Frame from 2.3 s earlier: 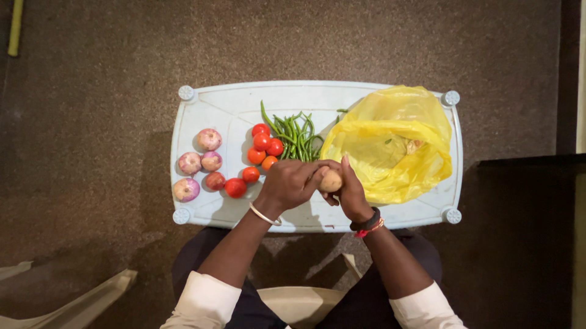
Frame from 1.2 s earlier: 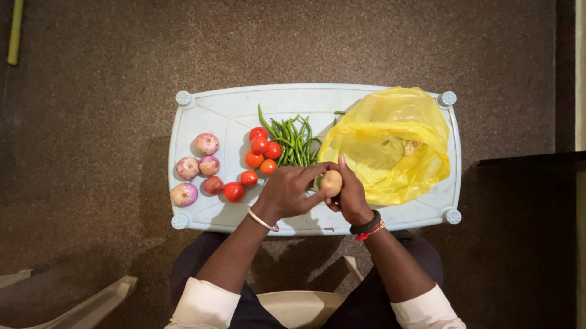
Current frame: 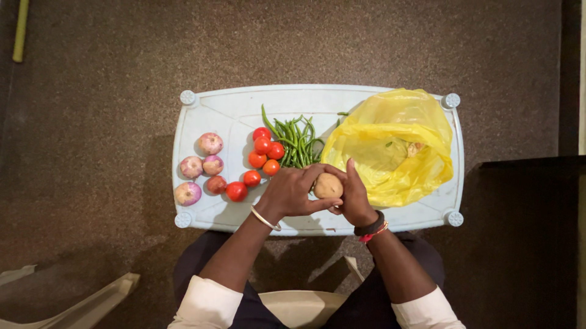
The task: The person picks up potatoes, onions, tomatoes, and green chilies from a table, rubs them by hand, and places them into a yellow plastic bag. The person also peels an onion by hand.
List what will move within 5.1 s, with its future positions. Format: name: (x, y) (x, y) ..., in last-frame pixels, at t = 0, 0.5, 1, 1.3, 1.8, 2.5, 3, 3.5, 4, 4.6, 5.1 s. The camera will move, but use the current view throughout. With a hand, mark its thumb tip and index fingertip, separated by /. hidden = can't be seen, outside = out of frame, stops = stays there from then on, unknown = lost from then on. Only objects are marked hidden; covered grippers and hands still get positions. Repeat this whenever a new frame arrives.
brown potato: (328, 186) (333, 185) (330, 186) (328, 189) (329, 195) (330, 187) (329, 188) (336, 182) (413, 151) (420, 148) (414, 150)
pale pink onion: (211, 143) (211, 143) (211, 143) (211, 143) (211, 143) (211, 143) (211, 143) (211, 143) (211, 143) (211, 143) (241, 149)
left hand: (338, 205)/(329, 172) (338, 202)/(325, 174) (333, 195)/(331, 169) (331, 187)/(322, 181) (332, 186)/(326, 176) (332, 195)/(331, 176) (335, 202)/(333, 173) (327, 180)/(325, 171) (307, 168)/(294, 170) (269, 155)/(260, 155) (222, 153)/(214, 138)
right hand: (352, 160)/(312, 172) (354, 157)/(318, 166) (350, 157)/(322, 177) (346, 161)/(313, 172) (343, 161)/(315, 174) (348, 156)/(317, 172) (346, 158)/(318, 176) (349, 157)/(326, 168) (433, 146)/(416, 140) (442, 146)/(430, 144) (424, 145)/(417, 141)

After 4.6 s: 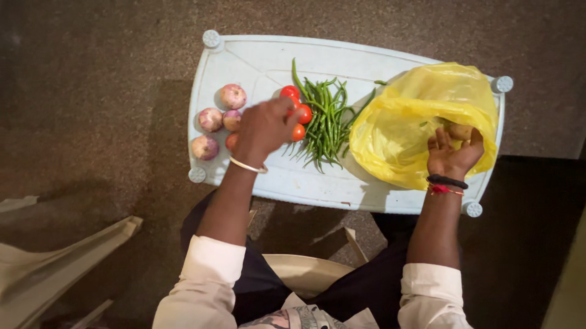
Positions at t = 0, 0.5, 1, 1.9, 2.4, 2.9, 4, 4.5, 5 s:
pale pink onion: (233, 96) (268, 105) (307, 115) (356, 152) (352, 160) (346, 147) (353, 161) (355, 152) (350, 141)
left hand: (301, 113)/(290, 112) (245, 105)/(238, 87) (313, 123)/(303, 97) (354, 157)/(353, 139) (358, 149)/(352, 140) (360, 159)/(346, 138) (362, 153)/(355, 141) (359, 152)/(344, 148) (361, 161)/(340, 135)
right hand: (481, 131)/(465, 128) (466, 127)/(456, 121) (383, 132)/(374, 127) (378, 132)/(345, 141) (379, 136)/(341, 146) (385, 143)/(349, 136) (370, 137)/(341, 141) (373, 137)/(338, 148) (376, 139)/(348, 132)

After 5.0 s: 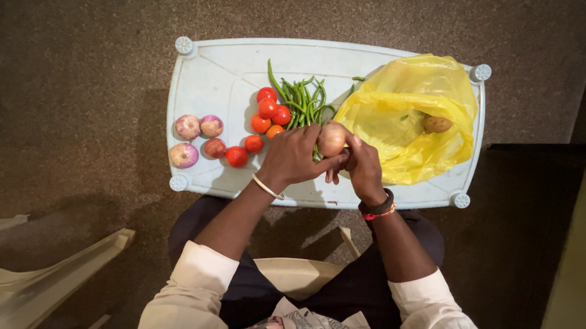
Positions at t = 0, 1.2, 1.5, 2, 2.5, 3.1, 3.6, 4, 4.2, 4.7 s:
pale pink onion: (332, 140) (332, 157) (338, 162) (325, 145) (347, 146) (326, 141) (338, 153) (328, 146) (327, 146) (342, 151)
left hand: (344, 159)/(322, 134) (346, 172)/(330, 155) (344, 155)/(334, 139) (330, 128)/(315, 154) (340, 147)/(324, 146) (322, 125)/(319, 151) (344, 153)/(333, 135) (324, 123)/(331, 147) (315, 120)/(327, 157) (351, 168)/(343, 136)
right hand: (358, 136)/(331, 130) (361, 132)/(321, 137) (356, 130)/(326, 137) (346, 146)/(337, 123) (360, 133)/(338, 133) (337, 147)/(330, 131) (354, 133)/(332, 160) (355, 134)/(332, 140) (326, 149)/(331, 133) (357, 133)/(333, 153)

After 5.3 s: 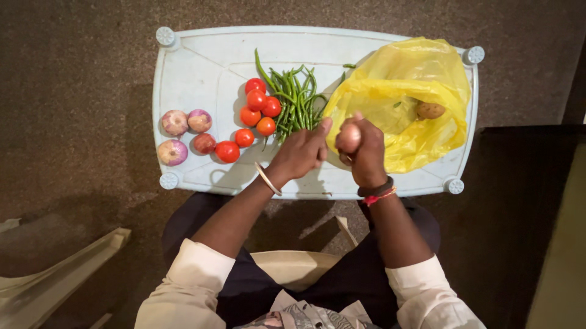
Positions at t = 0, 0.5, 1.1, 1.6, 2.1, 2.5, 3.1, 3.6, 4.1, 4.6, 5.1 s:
pale pink onion: (349, 138) (385, 115) hidden hidden hidden hidden hidden hidden hidden hidden hidden
small purple onion: (199, 121) (199, 121) hidden hidden hidden (334, 139) (330, 139) (323, 136) (326, 148) (321, 150) (319, 129)
left hand: (327, 122)/(317, 159) (323, 119)/(298, 129) (216, 112)/(213, 99) (211, 112)/(214, 111) (253, 116)/(243, 107) (319, 127)/(306, 123) (327, 127)/(331, 127) (337, 143)/(333, 123) (333, 145)/(334, 127) (330, 137)/(322, 139) (325, 130)/(325, 116)
right hand: (357, 118)/(346, 124) (403, 109)/(387, 107) (393, 107)/(378, 104) (366, 108)/(356, 109) (344, 115)/(337, 115) (346, 111)/(325, 124) (347, 111)/(322, 125) (354, 110)/(312, 127) (372, 107)/(317, 125) (346, 116)/(311, 125) (341, 118)/(316, 130)

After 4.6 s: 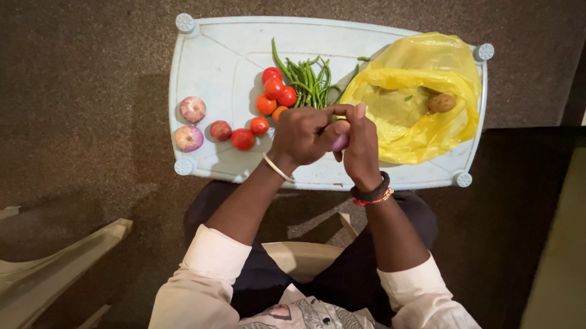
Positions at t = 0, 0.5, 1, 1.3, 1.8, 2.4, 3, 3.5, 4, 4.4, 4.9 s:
small purple onion: (339, 138) (337, 118) (342, 127) (339, 129) (342, 123) (353, 131) (346, 130) (335, 125) (358, 130) (327, 116) (335, 119)
left hand: (347, 126)/(337, 129) (343, 119)/(341, 107) (353, 141)/(341, 113) (332, 116)/(324, 125) (352, 140)/(340, 115) (354, 145)/(344, 115) (343, 122)/(344, 111) (333, 108)/(326, 133) (355, 151)/(347, 112) (334, 114)/(332, 124) (318, 101)/(320, 137)
right hand: (364, 105)/(326, 116) (357, 109)/(329, 122) (364, 100)/(329, 122) (344, 112)/(328, 113) (374, 104)/(335, 131) (367, 105)/(341, 138) (362, 102)/(333, 120) (335, 125)/(342, 101) (374, 103)/(345, 111) (352, 117)/(333, 101) (320, 133)/(340, 100)

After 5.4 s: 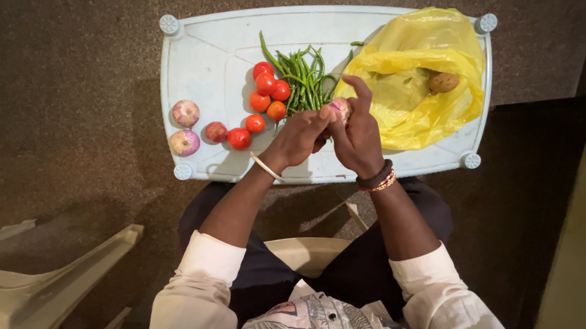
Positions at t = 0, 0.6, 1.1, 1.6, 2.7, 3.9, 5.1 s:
small purple onion: (337, 111) (379, 106) (400, 76) stops
mottled pink onion: (185, 113) (185, 113) hidden hidden (330, 133) (329, 123) (328, 122)
left hand: (325, 107)/(322, 141) (323, 107)/(298, 126) (195, 77)/(179, 80) (198, 107)/(184, 94) (334, 116)/(337, 116) (344, 128)/(336, 119) (339, 118)/(332, 137)
right hand: (331, 108)/(346, 80) (394, 88)/(374, 95) (397, 97)/(406, 95) (342, 111)/(348, 100) (347, 108)/(320, 127) (357, 100)/(322, 122) (342, 114)/(334, 106)

